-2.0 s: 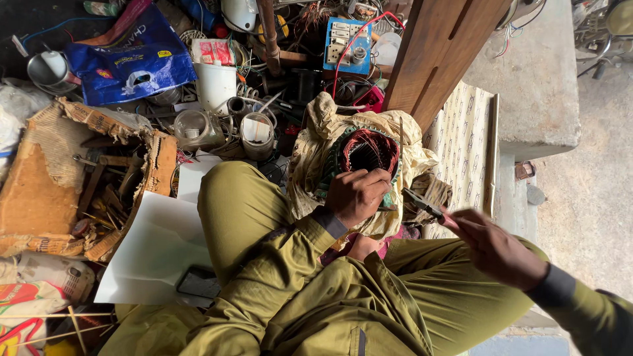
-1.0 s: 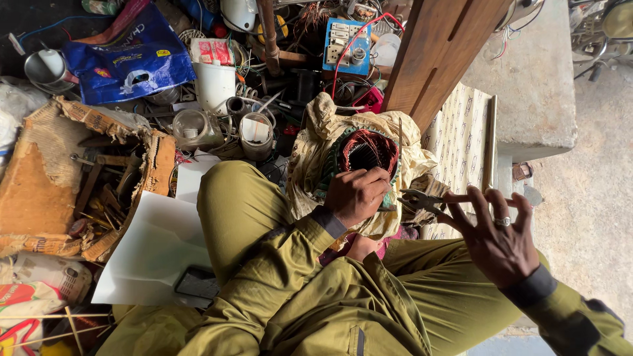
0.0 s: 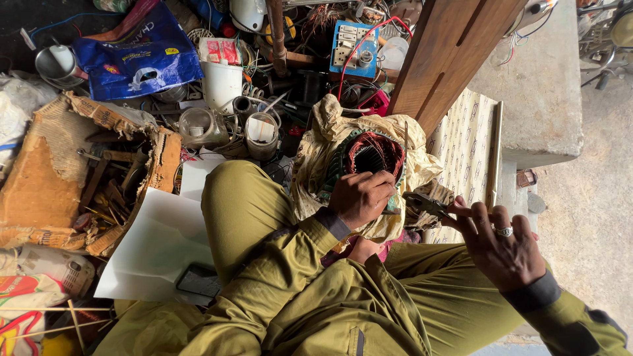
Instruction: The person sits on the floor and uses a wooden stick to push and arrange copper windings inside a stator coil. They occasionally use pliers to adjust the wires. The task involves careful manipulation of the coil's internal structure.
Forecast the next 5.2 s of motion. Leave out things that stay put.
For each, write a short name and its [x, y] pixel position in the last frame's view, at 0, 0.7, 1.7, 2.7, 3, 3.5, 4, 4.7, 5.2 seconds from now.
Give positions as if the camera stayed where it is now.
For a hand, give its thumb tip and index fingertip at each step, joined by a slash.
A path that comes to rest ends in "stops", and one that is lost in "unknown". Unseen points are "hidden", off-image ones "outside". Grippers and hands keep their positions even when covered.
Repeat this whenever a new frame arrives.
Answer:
red-handled pliers: [445, 211] [443, 241] hidden hidden hidden hidden hidden hidden hidden
flat brown stick-like blade: [405, 141] [405, 141] hidden hidden [413, 173] [469, 164] [421, 206] [406, 214] [413, 213]
left hand: [388, 191]/[389, 193] [388, 191]/[391, 191] [355, 222]/[358, 201] [357, 284]/[359, 266] [341, 210]/[351, 201] [380, 240]/[389, 234] [347, 222]/[347, 214] [349, 202]/[355, 188] [357, 194]/[359, 186]
right hand: [475, 221]/[444, 204] [469, 282]/[445, 255] [464, 286]/[470, 276] [405, 151]/[407, 135] [395, 138]/[396, 131] [449, 160]/[452, 154] [382, 209]/[386, 196] [363, 205]/[365, 189] [381, 206]/[387, 191]

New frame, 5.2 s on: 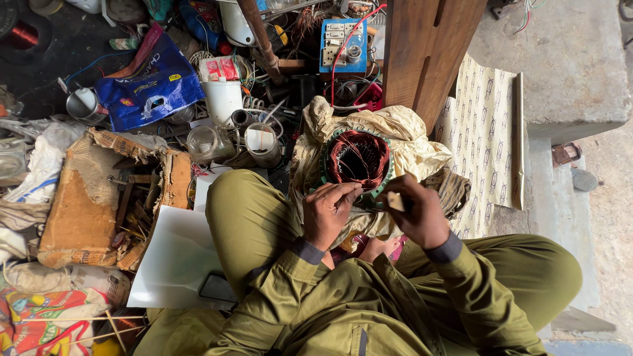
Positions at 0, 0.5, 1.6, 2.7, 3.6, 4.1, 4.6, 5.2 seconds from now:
flat brown stick-like blade: [405, 208] [417, 218] [396, 220] [481, 222] [451, 210] [450, 208] [446, 215] [480, 215]
left hand: [357, 191]/[357, 183] [346, 195]/[344, 188] [353, 193]/[352, 187] [367, 207]/[378, 201] [383, 202]/[393, 199] [380, 193]/[388, 190] [381, 202]/[389, 200] [382, 198]/[392, 196]
right hand: [384, 202]/[388, 186] [379, 214]/[392, 196] [359, 210]/[359, 192] [464, 246]/[456, 205] [400, 209]/[405, 182] [394, 203]/[400, 178] [395, 212]/[400, 188] [414, 239]/[431, 179]

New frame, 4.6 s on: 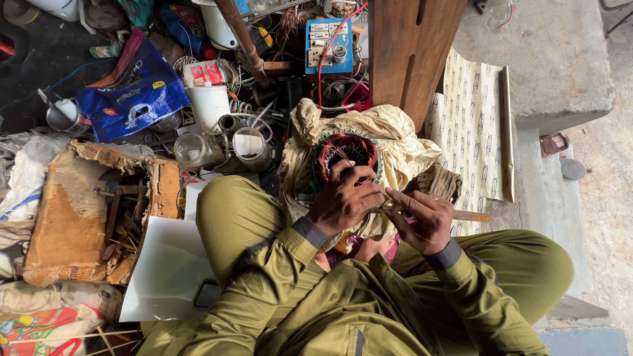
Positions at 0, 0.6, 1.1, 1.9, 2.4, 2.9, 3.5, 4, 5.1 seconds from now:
flat brown stick-like blade: [438, 213] [471, 211] [459, 214] [409, 238] [456, 235] [403, 216] [463, 254] [445, 224] [557, 247]
left hand: [373, 201]/[381, 199] [374, 198]/[384, 196] [375, 200]/[383, 196] [380, 205]/[387, 200] [380, 200]/[387, 197] [387, 199]/[384, 191] [383, 198]/[382, 195] [387, 196]/[388, 190] [379, 198]/[387, 195]
right hand: [388, 211]/[391, 187] [407, 238]/[421, 177] [390, 208]/[389, 188] [396, 232]/[405, 205] [452, 237]/[460, 217] [393, 203]/[395, 186] [453, 248]/[474, 212] [442, 223]/[443, 207] [463, 248]/[467, 224]

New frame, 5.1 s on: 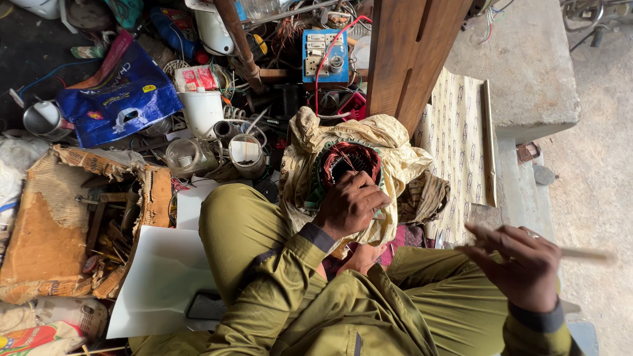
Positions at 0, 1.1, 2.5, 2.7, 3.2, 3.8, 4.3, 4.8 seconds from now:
flat brown stick-like blade: [544, 249] [448, 219] [408, 226] [444, 245] [469, 212] [486, 247] [412, 259] [400, 241]
right hand: [458, 252]/[461, 229] [423, 222]/[451, 191] [406, 223]/[405, 208] [451, 246]/[452, 227] [403, 218]/[412, 189] [433, 248]/[446, 232] [413, 220]/[422, 186] [390, 208]/[390, 187]

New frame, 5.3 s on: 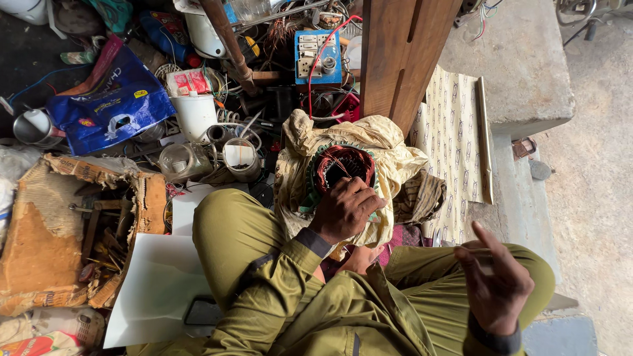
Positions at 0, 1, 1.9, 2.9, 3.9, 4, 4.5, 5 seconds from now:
flat brown stick-like blade: [482, 255] [449, 234] [445, 207] [406, 235] [436, 246] [424, 242] [496, 288] [436, 234]
right hand: [456, 251]/[466, 225] [406, 239]/[405, 215] [389, 223]/[390, 192] [390, 234]/[397, 204] [393, 215]/[409, 190] [386, 207]/[401, 187] [450, 267]/[467, 246] [389, 226]/[393, 203]

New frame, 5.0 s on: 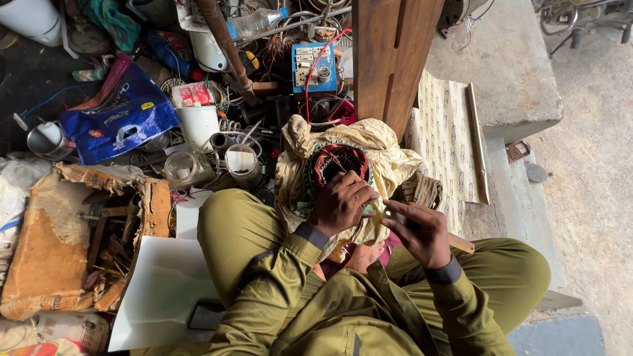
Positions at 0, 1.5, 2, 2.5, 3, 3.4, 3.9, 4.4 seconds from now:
flat brown stick-like blade: [431, 229] [423, 225] [448, 217] [449, 228] [404, 223] [442, 224] [416, 222] [451, 241]
right hand: [386, 223]/[389, 201] [372, 214]/[380, 193] [426, 211]/[442, 186] [409, 216]/[416, 195] [374, 220]/[401, 187] [430, 208]/[426, 188] [369, 204]/[373, 181] [402, 241]/[407, 218]

